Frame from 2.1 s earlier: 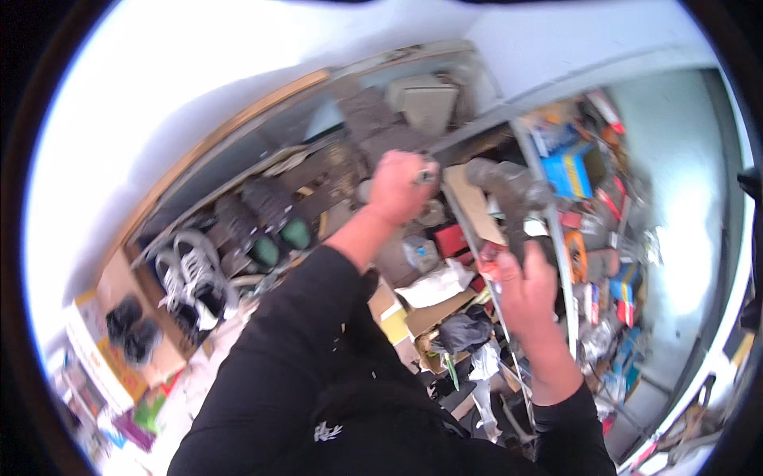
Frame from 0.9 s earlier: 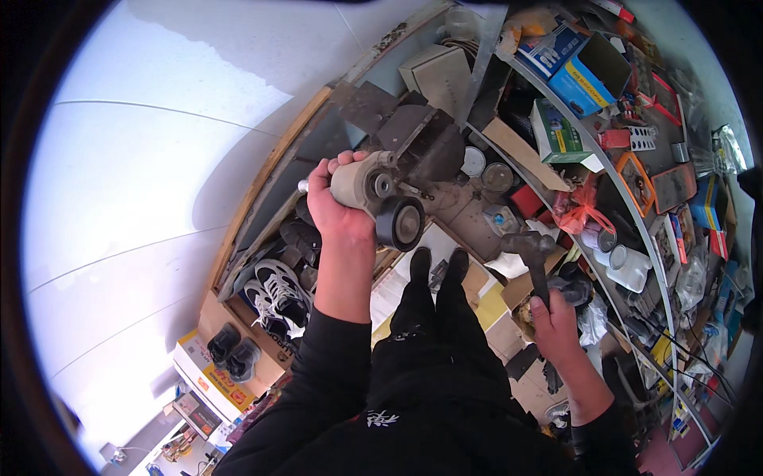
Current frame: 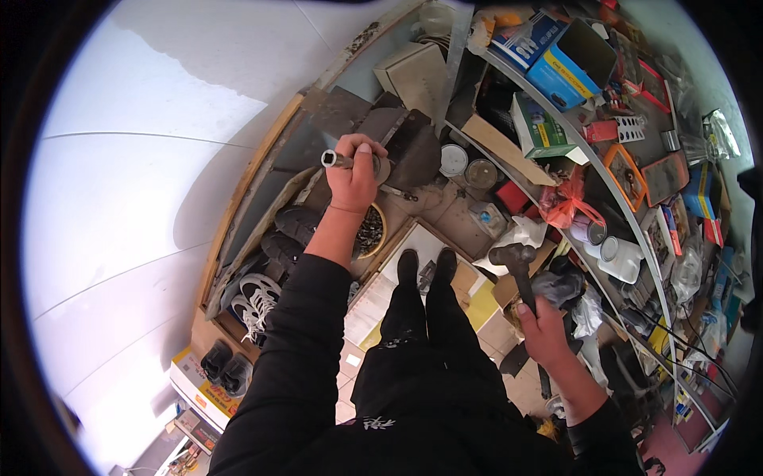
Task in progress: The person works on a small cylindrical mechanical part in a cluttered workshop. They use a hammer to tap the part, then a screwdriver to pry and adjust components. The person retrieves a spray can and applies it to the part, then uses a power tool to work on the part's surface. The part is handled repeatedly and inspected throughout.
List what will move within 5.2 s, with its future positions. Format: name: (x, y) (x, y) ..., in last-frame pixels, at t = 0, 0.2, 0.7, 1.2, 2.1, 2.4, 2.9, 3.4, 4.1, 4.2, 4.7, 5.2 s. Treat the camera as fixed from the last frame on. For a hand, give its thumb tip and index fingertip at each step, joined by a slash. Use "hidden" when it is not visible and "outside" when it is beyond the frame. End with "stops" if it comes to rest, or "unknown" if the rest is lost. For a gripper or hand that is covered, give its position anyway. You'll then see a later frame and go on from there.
grey belt tensioner with black pulley: (374, 170) (378, 173) hidden hidden hidden (349, 195) (240, 365) outside (440, 453) (424, 465) (441, 448) hidden
ball-peen hammer: (523, 283) (521, 282) (460, 216) (385, 148) (397, 171) (470, 207) (475, 297) (401, 314) (323, 392) (318, 398) (309, 446) (304, 470)
steel socket extension bar: (336, 159) (351, 172) (373, 163) (390, 157) (390, 155) (290, 185) (196, 374) outside (422, 459) (407, 469) (434, 455) hidden
left hand: (364, 146)/(372, 146) (375, 155)/(383, 156) (394, 152)/(399, 145) (401, 153)/(402, 149) (399, 151)/(397, 145) (325, 171)/(328, 162) (190, 355)/(194, 355) outside (416, 457)/(427, 450) (403, 469)/(413, 462) (428, 453)/(434, 447) (398, 455)/(402, 453)
right hand: (520, 306)/(528, 310) (519, 305)/(526, 309) (479, 265)/(494, 252) (439, 194)/(461, 178) (437, 207)/(466, 200) (494, 246)/(505, 243) (500, 302)/(515, 295) (429, 294)/(438, 274) (336, 371)/(320, 351) (320, 379)/(315, 369) (295, 405)/(289, 397) (300, 462)/(296, 457)

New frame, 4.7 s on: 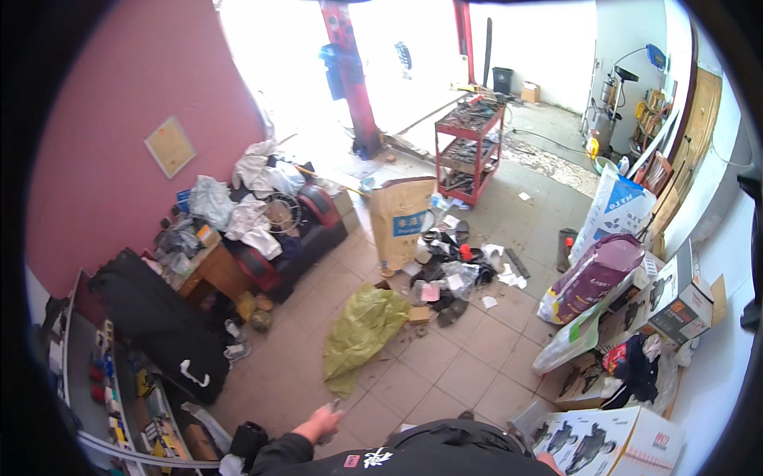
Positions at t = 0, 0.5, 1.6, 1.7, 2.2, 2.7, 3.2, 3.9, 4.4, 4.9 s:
grey belt tensioner with black pulley: (325, 434) hidden hidden hidden hidden hidden (469, 115) (478, 113) stops
ball-peen hammer: (516, 428) (539, 270) (509, 72) (503, 67) (489, 67) (489, 67) (488, 80) (483, 88) (485, 69) (485, 69)
steel socket extension bar: (335, 406) hidden (488, 112) (488, 109) (479, 111) (476, 111) (453, 112) (463, 113) (468, 108) (471, 107)
left hand: (342, 418)/(337, 419) (391, 370)/(386, 374) (491, 111)/(488, 113) (491, 109)/(487, 111) (480, 110)/(477, 110) (477, 110)/(475, 111) (451, 110)/(455, 111) (469, 110)/(468, 111) (475, 104)/(475, 106) (487, 108)/(476, 110)
right hand: (526, 463)/(535, 459) (544, 317)/(550, 320) (523, 105)/(525, 108) (515, 100)/(518, 103) (502, 95)/(505, 96) (499, 99)/(500, 98) (500, 104)/(503, 105) (488, 110)/(483, 107) (482, 107)/(485, 110) (485, 104)/(483, 106)

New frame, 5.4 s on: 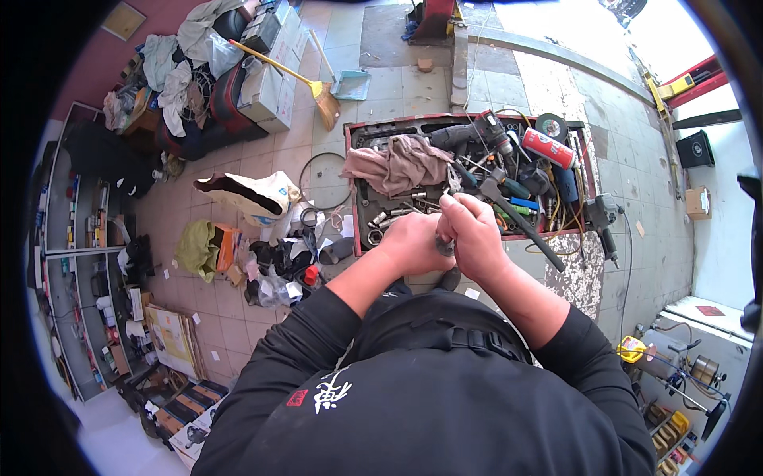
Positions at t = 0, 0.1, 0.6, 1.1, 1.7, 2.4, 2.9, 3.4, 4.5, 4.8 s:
grey belt tensioner with black pulley: (442, 244) (447, 246) (464, 235) (459, 233) (389, 262) (391, 236) (376, 241) (381, 244) (406, 236) (414, 231)
steel socket extension bar: (448, 220) (451, 223) (470, 213) (461, 213) (508, 197) (571, 242) (561, 232) hidden hidden hidden
slim steel socket extension bar: hidden hidden hidden hidden hidden hidden hidden hidden (532, 214) (469, 225)
left hand: (449, 264)/(442, 239) (455, 263)/(448, 244) (467, 248)/(459, 233) (459, 247)/(446, 227) (392, 281)/(390, 255) (412, 250)/(396, 230) (393, 236)/(381, 230) (400, 242)/(386, 236) (422, 245)/(405, 216) (429, 242)/(412, 208)
right hand: (442, 203)/(449, 224) (443, 202)/(451, 225) (477, 177)/(476, 202) (464, 174)/(471, 199) (530, 157)/(534, 174) (586, 222)/(580, 227) (573, 224)/(571, 221) (547, 234)/(548, 227) (550, 220)/(545, 209) (483, 230)/(482, 213)

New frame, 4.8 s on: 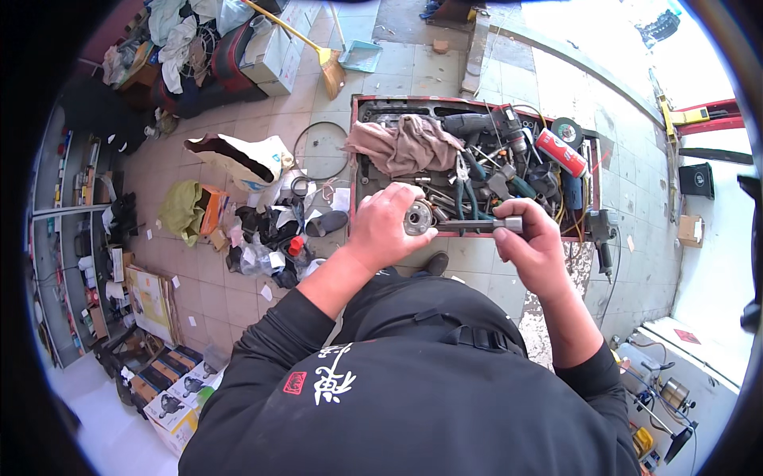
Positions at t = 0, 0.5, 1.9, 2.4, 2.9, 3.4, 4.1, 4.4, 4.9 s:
grey belt tensioner with black pulley: (417, 219) (409, 222) (357, 193) (359, 190) (367, 185) (372, 182) (375, 176) (373, 174) (344, 165)
ball-peen hammer: (510, 200) (510, 200) (515, 210) (530, 190) (509, 189) (505, 180) (505, 182) (513, 173) (536, 210)
slim steel socket extension bar: (480, 224) (423, 226) (395, 177) (410, 172) (421, 173) (428, 174) (431, 166) (423, 160) hidden
left hand: (432, 233)/(418, 195) (420, 236)/(413, 197) (407, 180)/(407, 176) (414, 180)/(414, 177) (422, 179)/(424, 175) (432, 175)/(431, 174) (432, 170)/(433, 167) (422, 159)/(425, 162) (322, 136)/(325, 132)
right hand: (495, 232)/(495, 213) (418, 242)/(420, 219) (515, 228)/(527, 212) (529, 219)/(534, 223) (504, 221)/(519, 225) (506, 219)/(519, 222) (501, 217)/(515, 221) (511, 208)/(524, 217) (539, 223)/(550, 216)

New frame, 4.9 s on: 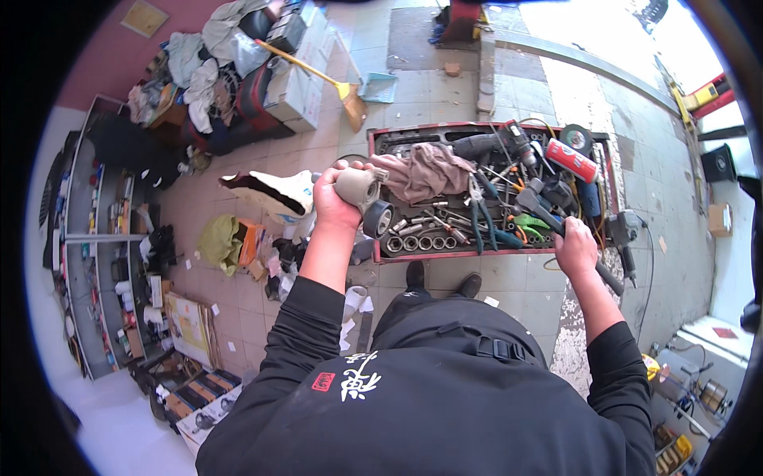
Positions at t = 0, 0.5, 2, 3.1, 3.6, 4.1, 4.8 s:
grey belt tensioner with black pulley: (362, 196) (274, 297) (302, 331) (271, 337) (269, 339) (272, 349) (260, 357)
small metal sleeve: hidden hidden hidden (219, 197) (253, 198) (285, 201) (221, 261)
left hand: (340, 171)/(343, 168) (246, 287)/(246, 283) (293, 326)/(292, 322) (259, 330)/(258, 327) (257, 329)/(257, 327) (259, 339)/(256, 337) (246, 343)/(245, 338)
right hand: (557, 234)/(567, 226) (556, 225)/(557, 205) (370, 243)/(371, 239) (221, 191)/(217, 193) (306, 213)/(311, 213) (285, 195)/(287, 197) (226, 258)/(223, 255)

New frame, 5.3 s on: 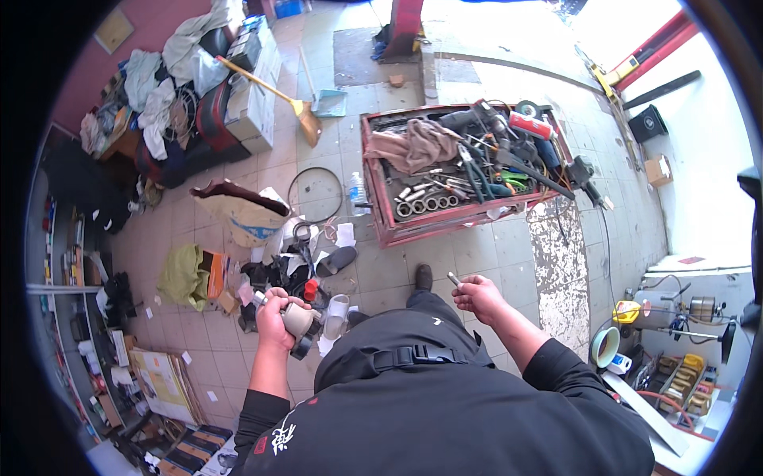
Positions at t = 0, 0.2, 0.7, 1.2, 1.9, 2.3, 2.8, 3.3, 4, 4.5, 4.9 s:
grey belt tensioner with black pulley: (300, 325) (321, 317) (392, 278) (378, 263) (398, 219) (477, 207) (622, 205) (629, 157) (572, 92) (507, 39) (485, 38)
slim steel socket extension bar: (261, 299) (280, 289) (353, 247) (339, 230) (371, 179) (457, 165) (615, 170) (620, 133) (553, 77) (486, 29) (473, 36)
small metal sleeve: (454, 280) (471, 277) (519, 231) (507, 216) (518, 235) (550, 267) (609, 252) (632, 194) (564, 67) outside outside
left hand: (283, 301)/(283, 296) (303, 292)/(303, 285) (376, 251)/(375, 245) (362, 233)/(362, 228) (392, 193)/(394, 189) (472, 181)/(473, 176) (619, 181)/(620, 183) (627, 140)/(627, 143) (556, 75)/(556, 76) (487, 27)/(488, 29) (466, 32)/(466, 33)
right hand: (459, 285)/(457, 282) (477, 282)/(474, 280) (524, 237)/(522, 236) (513, 219)/(511, 218) (525, 238)/(523, 236) (556, 269)/(555, 266) (616, 254)/(613, 250) (637, 196)/(634, 195) (569, 68)/(566, 67) outside outside

